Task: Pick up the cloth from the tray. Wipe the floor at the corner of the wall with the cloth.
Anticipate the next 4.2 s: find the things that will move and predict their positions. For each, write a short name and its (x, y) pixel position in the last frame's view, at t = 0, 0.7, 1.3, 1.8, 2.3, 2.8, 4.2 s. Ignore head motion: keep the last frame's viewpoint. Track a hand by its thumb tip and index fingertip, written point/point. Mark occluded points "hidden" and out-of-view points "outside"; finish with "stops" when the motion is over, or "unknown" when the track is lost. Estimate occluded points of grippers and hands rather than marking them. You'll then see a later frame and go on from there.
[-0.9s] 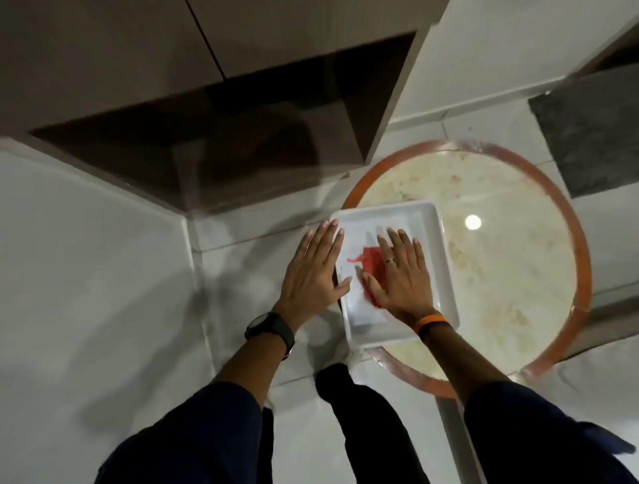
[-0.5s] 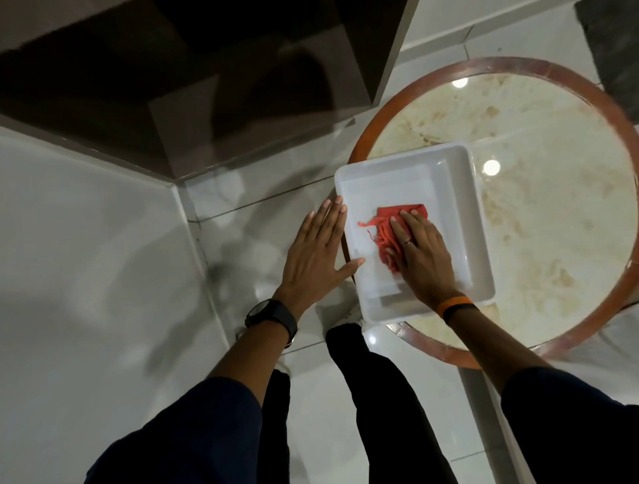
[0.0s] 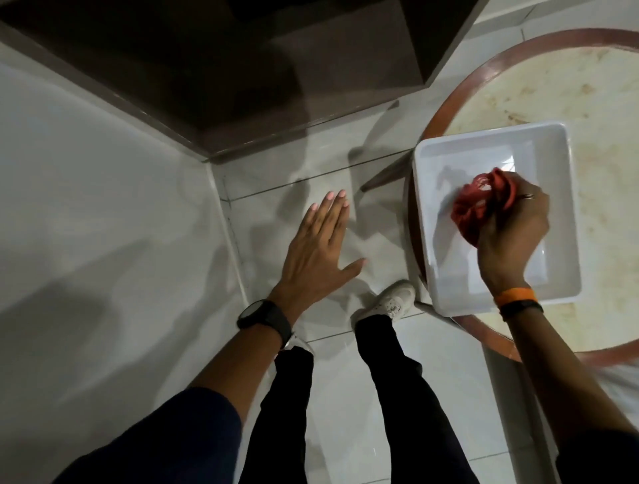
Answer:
red cloth: (481, 205) (261, 245) (242, 249) (234, 239) (240, 260) (222, 205) (247, 300)
left hand: (360, 255)/(335, 202) (249, 248)/(253, 245) (229, 254)/(221, 227) (224, 250)/(218, 223) (223, 259)/(218, 231) (222, 252)/(219, 222) (232, 298)/(227, 261)
right hand: (493, 189)/(482, 177) (269, 240)/(264, 234) (239, 246)/(243, 242) (230, 236)/(228, 237) (239, 260)/(240, 255) (221, 205)/(230, 202) (250, 302)/(253, 294)

